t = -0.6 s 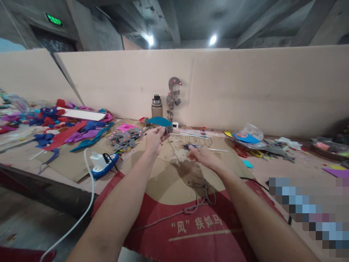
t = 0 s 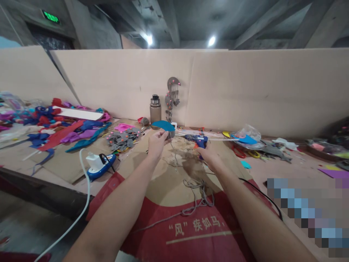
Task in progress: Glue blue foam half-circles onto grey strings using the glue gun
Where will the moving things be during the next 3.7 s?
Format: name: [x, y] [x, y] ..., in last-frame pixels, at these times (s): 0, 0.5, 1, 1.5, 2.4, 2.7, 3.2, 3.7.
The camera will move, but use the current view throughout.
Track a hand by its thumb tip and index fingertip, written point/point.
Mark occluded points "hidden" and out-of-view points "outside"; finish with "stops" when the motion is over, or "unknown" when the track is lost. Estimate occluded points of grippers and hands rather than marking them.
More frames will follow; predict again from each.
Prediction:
blue foam half-circle: [164, 126] [162, 128] [164, 127] [164, 127] [172, 128] [178, 131] stops
blue glue gun: [198, 140] [194, 138] [194, 138] [195, 137] [192, 147] [189, 148] stops
left hand: [169, 132]/[169, 135] [168, 132]/[168, 136] [170, 132]/[170, 135] [169, 132]/[169, 135] [176, 134]/[176, 137] [179, 137]/[180, 138] [181, 138]/[181, 140] [182, 138]/[181, 140]
right hand: [196, 149]/[197, 147] [186, 147]/[185, 145] [185, 147]/[186, 147] [186, 146]/[188, 146] [193, 144]/[196, 146] [180, 142]/[185, 141] [188, 140]/[189, 140] [189, 140]/[188, 141]

